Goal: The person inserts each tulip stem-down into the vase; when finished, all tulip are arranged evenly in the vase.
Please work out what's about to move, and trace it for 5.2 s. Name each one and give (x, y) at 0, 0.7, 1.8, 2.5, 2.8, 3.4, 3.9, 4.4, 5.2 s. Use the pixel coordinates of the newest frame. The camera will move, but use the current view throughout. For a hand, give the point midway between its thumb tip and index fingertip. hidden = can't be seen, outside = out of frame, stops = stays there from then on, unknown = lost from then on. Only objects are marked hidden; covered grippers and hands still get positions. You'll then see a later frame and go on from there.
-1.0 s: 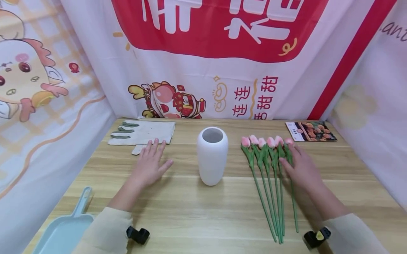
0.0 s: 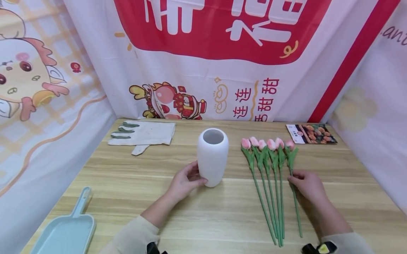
pink tulip with green stem: (292, 175) (299, 162) (296, 133) (302, 123) (296, 120) (277, 107) (235, 105) (204, 123) (204, 123)
right hand: (286, 175) (294, 160) (287, 133) (285, 121) (273, 119) (249, 118) (223, 123) (216, 125) (255, 134)

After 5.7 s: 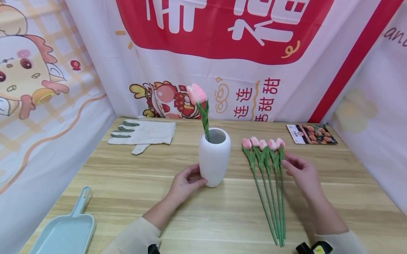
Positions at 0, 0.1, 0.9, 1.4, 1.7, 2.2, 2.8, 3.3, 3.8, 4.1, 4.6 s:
pink tulip with green stem: (282, 176) (282, 176) (282, 176) (285, 176) (288, 175) (303, 163) (304, 147) (308, 139) (311, 127) (307, 122) (295, 103)
right hand: (280, 156) (281, 161) (278, 175) (279, 177) (285, 174) (297, 160) (293, 148) (296, 138) (300, 126) (291, 120) (265, 113)

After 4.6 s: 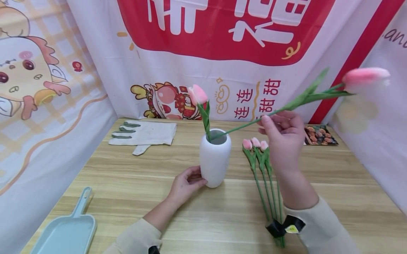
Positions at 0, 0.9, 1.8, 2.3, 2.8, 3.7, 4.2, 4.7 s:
pink tulip with green stem: (296, 104) (220, 113) (215, 119) stops
pink tulip with green stem: (278, 177) (278, 177) (278, 177) (278, 177) (278, 177) (280, 177) (283, 176) (298, 165)
right hand: (266, 114) (220, 124) (244, 129) (270, 147) (278, 165) (276, 179) (281, 178) (291, 164)

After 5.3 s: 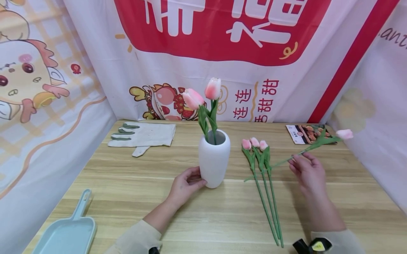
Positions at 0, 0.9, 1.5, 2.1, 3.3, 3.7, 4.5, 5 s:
pink tulip with green stem: (303, 152) (310, 128) (300, 118) (280, 102) (226, 121) stops
right hand: (294, 153) (301, 127) (283, 118) (257, 115) (223, 127) (224, 124) (253, 135) (268, 159)

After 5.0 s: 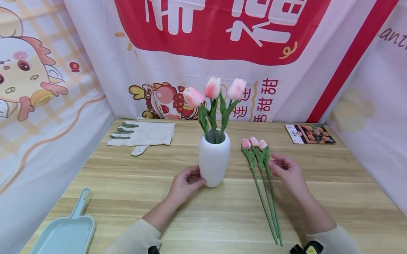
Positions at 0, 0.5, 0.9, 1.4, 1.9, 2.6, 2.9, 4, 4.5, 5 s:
pink tulip with green stem: (269, 176) (269, 176) (269, 176) (271, 176) (278, 174) (292, 159) (292, 154) (315, 128) (302, 121) (292, 112)
right hand: (267, 158) (267, 177) (266, 180) (269, 180) (275, 176) (286, 159) (285, 154) (301, 127) (281, 123) (262, 121)

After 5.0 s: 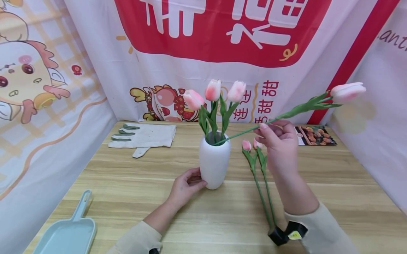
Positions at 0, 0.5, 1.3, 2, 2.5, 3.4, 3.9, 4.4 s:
pink tulip with green stem: (293, 114) (280, 106) (239, 108) (227, 125) stops
right hand: (262, 122) (247, 121) (226, 130) (232, 128) (256, 146) (261, 175) (261, 178) (262, 179)

